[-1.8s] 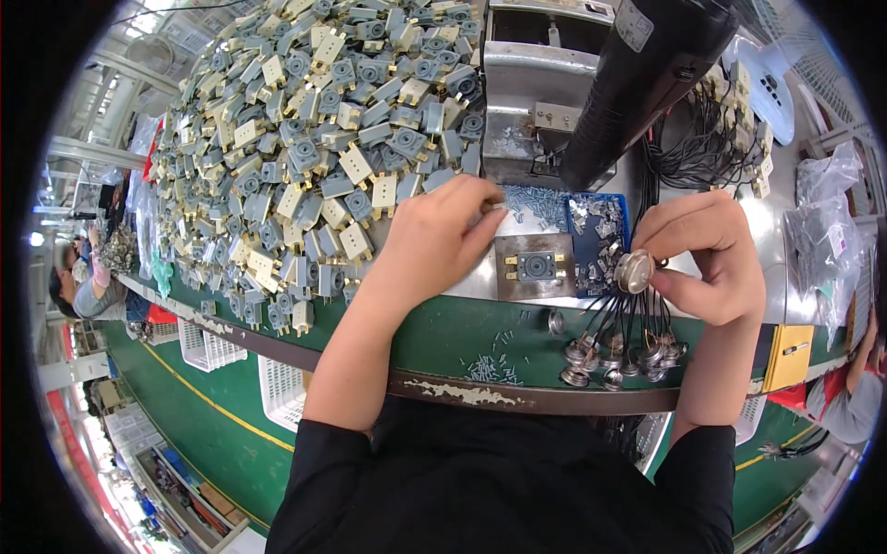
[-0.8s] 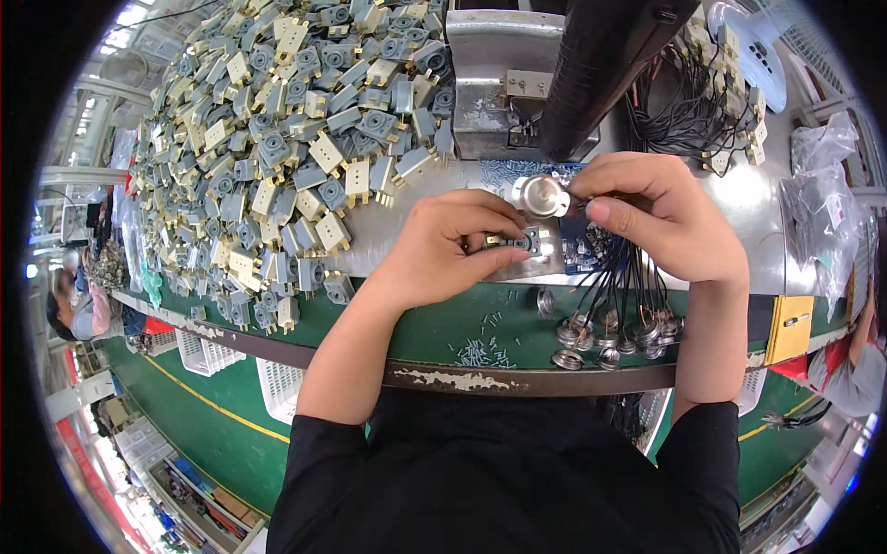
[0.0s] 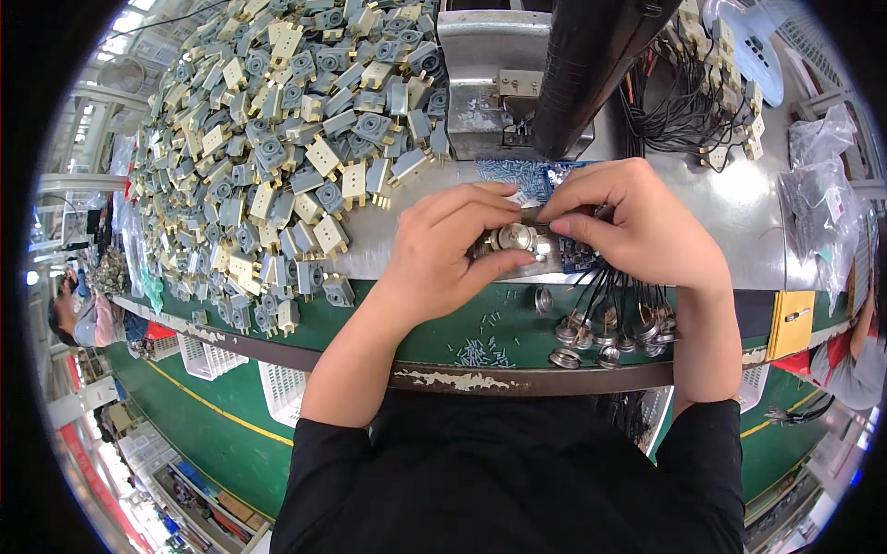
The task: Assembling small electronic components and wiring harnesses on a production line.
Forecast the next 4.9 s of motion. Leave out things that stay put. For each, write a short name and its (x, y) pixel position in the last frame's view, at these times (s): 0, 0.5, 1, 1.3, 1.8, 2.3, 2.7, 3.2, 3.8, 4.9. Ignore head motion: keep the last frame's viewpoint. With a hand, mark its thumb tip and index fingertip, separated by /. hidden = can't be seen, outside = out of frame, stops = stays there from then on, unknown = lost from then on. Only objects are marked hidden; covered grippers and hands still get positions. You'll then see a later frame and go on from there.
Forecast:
black electric screwdriver: (593, 58) (593, 58) (593, 58) (593, 58) (593, 58) (593, 58) (593, 58) (637, 3) outside (633, 156)
left hand: (520, 259)/(514, 216) (530, 260)/(521, 224) (527, 266)/(523, 233) (530, 264)/(526, 232) (531, 262)/(517, 234) (532, 264)/(519, 233) (528, 263)/(529, 231) stops
right hand: (562, 227)/(549, 217) (573, 233)/(555, 225) (574, 228)/(559, 220) (569, 217)/(560, 212) (565, 232)/(559, 226) (552, 231)/(545, 212) (568, 222)/(576, 208) (788, 31)/outside unknown

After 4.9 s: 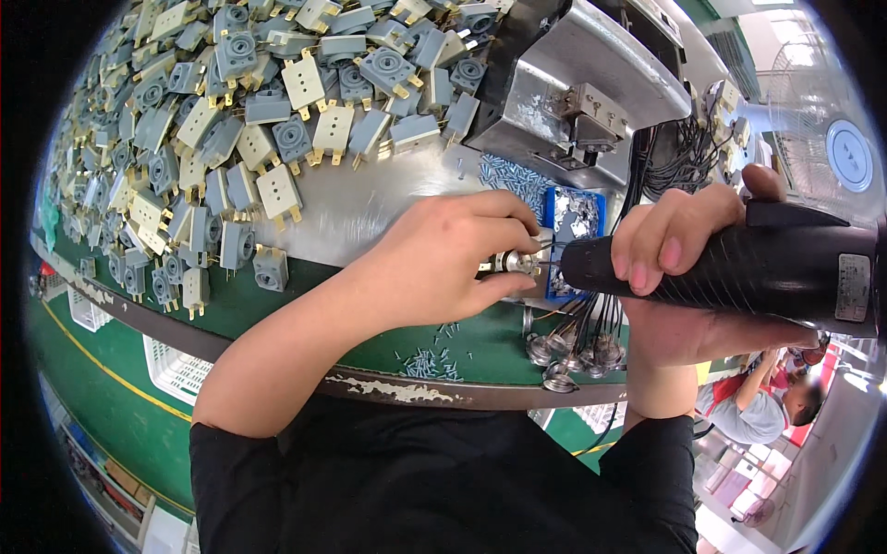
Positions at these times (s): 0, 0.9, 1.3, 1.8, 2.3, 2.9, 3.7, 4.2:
black electric screwdriver: (735, 266) (727, 306) (774, 202) (773, 114) (762, 126) (696, 262) (684, 303) (751, 164)
right hand: (812, 389)/(751, 125) (651, 379)/(727, 245) (866, 327)/(805, 84) (869, 193)/(744, 19) (868, 230)/(748, 26) (815, 402)/(736, 84) (766, 429)/(703, 158) (846, 256)/(735, 52)

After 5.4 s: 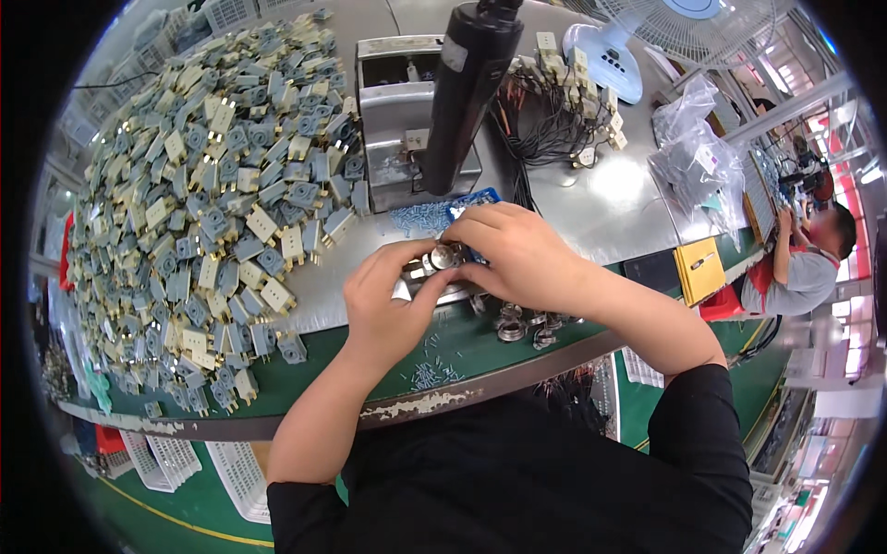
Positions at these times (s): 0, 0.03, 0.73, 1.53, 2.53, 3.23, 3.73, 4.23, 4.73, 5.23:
round metal sensor cap with black lead: (443, 256) (443, 256) (544, 178) hidden hidden hidden hidden hidden hidden hidden
grey and cream thermostat housing: (428, 265) (428, 264) (524, 178) hidden hidden hidden hidden hidden hidden hidden
round metal sensor cap with black lead: hidden hidden hidden (513, 338) (514, 329) (406, 262) (400, 280) (400, 241) (437, 270) (445, 276)
left hand: (448, 272)/(433, 246) (448, 272)/(431, 245) (462, 320)/(427, 248) (499, 358)/(509, 325) (513, 342)/(515, 299) (391, 251)/(412, 250) (379, 235)/(397, 276) (406, 249)/(398, 218) (425, 260)/(446, 238) (440, 280)/(460, 239)
right hand: (467, 272)/(455, 240) (467, 271)/(456, 239) (530, 172)/(527, 153) (511, 193)/(531, 195) (508, 213)/(506, 216) (455, 237)/(455, 211) (462, 260)/(453, 252) (452, 246)/(443, 230) (472, 252)/(469, 242) (477, 254)/(480, 245)

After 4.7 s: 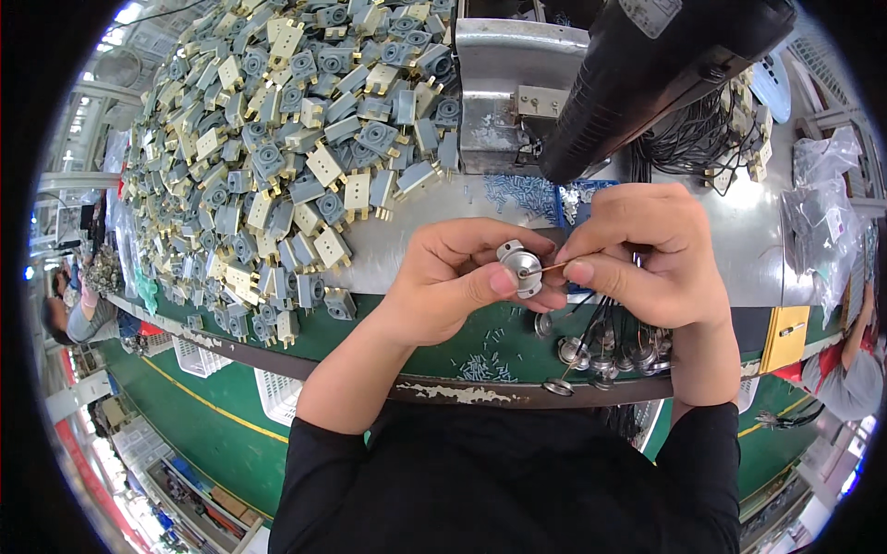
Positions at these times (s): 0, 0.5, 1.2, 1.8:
round metal sensor cap with black lead: (521, 271) (529, 281) (506, 298) (502, 269)
left hand: (507, 272)/(542, 240) (519, 298)/(559, 247) (507, 347)/(510, 282) (517, 278)/(492, 262)
right hand: (568, 278)/(569, 264) (573, 286)/(581, 273) (553, 285)/(553, 279) (542, 263)/(552, 254)

